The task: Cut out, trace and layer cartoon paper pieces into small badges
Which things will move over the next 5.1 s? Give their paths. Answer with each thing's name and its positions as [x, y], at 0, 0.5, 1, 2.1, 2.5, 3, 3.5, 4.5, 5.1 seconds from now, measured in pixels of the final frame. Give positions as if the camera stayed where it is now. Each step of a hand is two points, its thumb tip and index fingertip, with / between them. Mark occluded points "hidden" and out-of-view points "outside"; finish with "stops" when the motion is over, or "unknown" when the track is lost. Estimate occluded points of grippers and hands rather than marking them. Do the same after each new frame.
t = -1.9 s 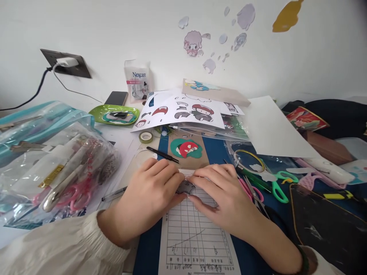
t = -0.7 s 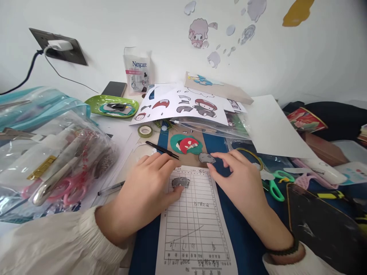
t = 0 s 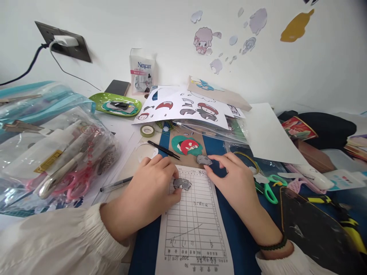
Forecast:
small gray paper cutout: [204, 160] [204, 160] [205, 160] [203, 139] [198, 139] hidden hidden hidden [200, 135]
red crescent paper cutout: [189, 146] [189, 146] [189, 146] [189, 146] [189, 146] [187, 147] [186, 146] [191, 149] [196, 176]
tiny white paper piece: hidden hidden hidden hidden hidden hidden hidden [187, 151] [192, 180]
tiny white paper piece: hidden hidden hidden hidden hidden hidden hidden [195, 151] [202, 179]
left hand: [174, 185]/[175, 182] [174, 185]/[176, 183] [173, 186]/[176, 183] [171, 184]/[177, 184] [173, 183]/[177, 183] [173, 184]/[177, 183] [172, 182]/[177, 183] [171, 172]/[173, 173] [181, 187]/[179, 176]
right hand: [209, 164]/[208, 159] [208, 163]/[208, 159] [210, 163]/[209, 159] [198, 139]/[201, 138] [198, 144]/[194, 139] [191, 150]/[184, 141] [190, 148]/[187, 141] [196, 153]/[196, 150] [206, 181]/[205, 174]

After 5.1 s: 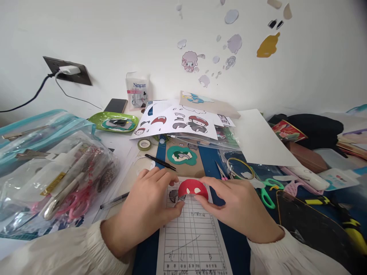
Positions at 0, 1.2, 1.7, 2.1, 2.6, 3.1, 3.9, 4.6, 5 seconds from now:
red crescent paper cutout: [193, 187] [193, 192] [190, 193] [192, 194] [191, 199] [190, 197] [191, 197] [186, 195] [189, 197]
tiny white paper piece: [188, 191] hidden hidden [182, 185] [190, 184] [193, 151] hidden hidden hidden
tiny white paper piece: [197, 190] [194, 195] [194, 196] [194, 197] [195, 199] [191, 200] [192, 199] [192, 199] [197, 155]
left hand: [178, 199]/[176, 188] [184, 194]/[182, 201] [183, 183]/[181, 187] [192, 189]/[189, 190] [189, 185]/[189, 188] [186, 198]/[169, 217] [179, 188]/[166, 206] [175, 199]/[175, 201] [171, 203]/[174, 196]
right hand: [201, 191]/[200, 185] [197, 194]/[198, 189] [196, 198]/[196, 193] [189, 193]/[182, 184] [195, 183]/[191, 182] [193, 150]/[194, 153] [202, 182]/[199, 185] [197, 202]/[198, 204] [197, 155]/[200, 158]

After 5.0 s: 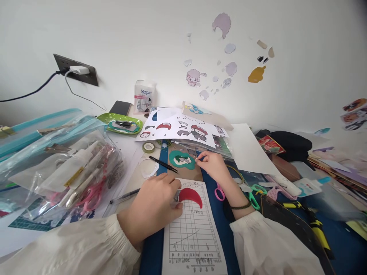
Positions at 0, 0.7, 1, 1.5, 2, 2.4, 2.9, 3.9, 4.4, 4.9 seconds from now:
small gray paper cutout: [177, 196] [184, 194] [187, 193] [195, 191] [228, 161] hidden hidden [231, 198] [198, 209] [192, 203]
red crescent paper cutout: [190, 196] [190, 195] [198, 196] [201, 205] stops
folded white paper with cartoon drawing: hidden hidden hidden hidden hidden hidden hidden [195, 206] [165, 213] [166, 213]
left hand: [175, 200]/[177, 194] [172, 194]/[168, 204] [174, 185]/[169, 192] [186, 199]/[191, 196] [177, 170]/[182, 166] [192, 149]/[200, 139] [196, 143]/[203, 132] [187, 238]/[176, 193] [167, 243]/[151, 192] [154, 220]/[150, 194]
right hand: [197, 159]/[199, 162] [198, 198]/[186, 192] [202, 201]/[195, 191] [198, 187]/[200, 201] [236, 151]/[233, 157] [220, 126]/[216, 125] [233, 135]/[228, 134] [241, 198]/[230, 200] [207, 203]/[198, 206] [200, 198]/[202, 209]

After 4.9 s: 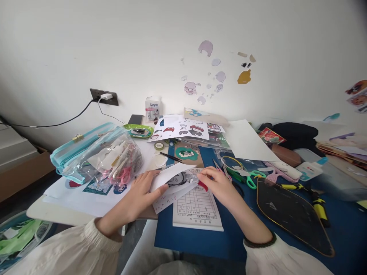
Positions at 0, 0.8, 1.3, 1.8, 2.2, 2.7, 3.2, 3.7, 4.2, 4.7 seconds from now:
small gray paper cutout: [192, 178] [187, 176] [184, 169] hidden hidden hidden hidden hidden hidden [200, 204]
folded white paper with cartoon drawing: [173, 184] [172, 185] [171, 186] [169, 191] [174, 193] [177, 193] [179, 193] [181, 193] [182, 188] [182, 190]
left hand: [165, 184]/[162, 174] [166, 185]/[163, 174] [154, 164]/[169, 170] [160, 168]/[162, 165] [178, 167]/[174, 172] [179, 172]/[172, 177] [170, 178]/[169, 187] [166, 183]/[169, 190] [164, 182]/[170, 187] [164, 186]/[175, 181]
right hand: [197, 173]/[200, 182] [189, 174]/[193, 184] [188, 163]/[191, 167] [183, 170]/[184, 178] [186, 170]/[184, 177] [185, 171]/[185, 174] [185, 176]/[180, 181] [183, 178]/[180, 182] [203, 174]/[200, 172] [191, 198]/[188, 196]

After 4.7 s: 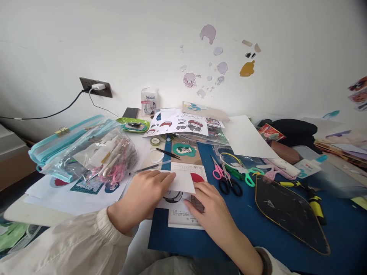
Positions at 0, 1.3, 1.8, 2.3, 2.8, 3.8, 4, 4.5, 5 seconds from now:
small gray paper cutout: [197, 204] [196, 203] [192, 200] [187, 198] [183, 195] hidden hidden hidden hidden
folded white paper with cartoon drawing: [178, 189] [166, 187] [166, 190] [165, 191] [163, 189] [162, 185] [159, 187] [157, 191] [155, 194]
left hand: [159, 186]/[171, 180] [162, 163]/[173, 151] [163, 169]/[176, 159] [161, 172]/[178, 162] [161, 164]/[167, 155] [171, 152]/[158, 161] [169, 154]/[164, 165] [166, 158]/[169, 168] [167, 160]/[165, 171]
right hand: [188, 198]/[184, 196] [185, 196]/[180, 193] [179, 193]/[174, 198] [176, 195]/[176, 201] [175, 197]/[171, 186] [182, 172]/[178, 178] [168, 164]/[166, 169] [163, 171]/[160, 177] [171, 171]/[167, 179]

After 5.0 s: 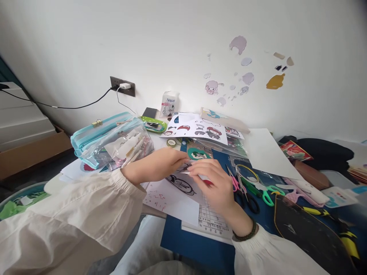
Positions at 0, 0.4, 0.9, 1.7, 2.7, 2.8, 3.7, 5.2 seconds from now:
folded white paper with cartoon drawing: [175, 191] [177, 189] [181, 190] [181, 191] [183, 187] [183, 188] [179, 189] [193, 184]
curved dark gray and white cutout: [186, 164] [202, 160] [191, 171] [189, 168] [192, 165] [192, 164] [183, 160] [198, 170]
left hand: [189, 160]/[184, 171] [184, 159]/[191, 160] [199, 174]/[193, 176] [194, 171]/[194, 177] [196, 166]/[189, 173] [196, 164]/[186, 172] [191, 163]/[186, 171] [202, 166]/[197, 178]
right hand: [194, 171]/[189, 178] [213, 159]/[216, 159] [201, 178]/[197, 173] [201, 176]/[198, 183] [208, 176]/[207, 182] [206, 175]/[205, 179] [202, 190]/[197, 195] [208, 166]/[207, 176]

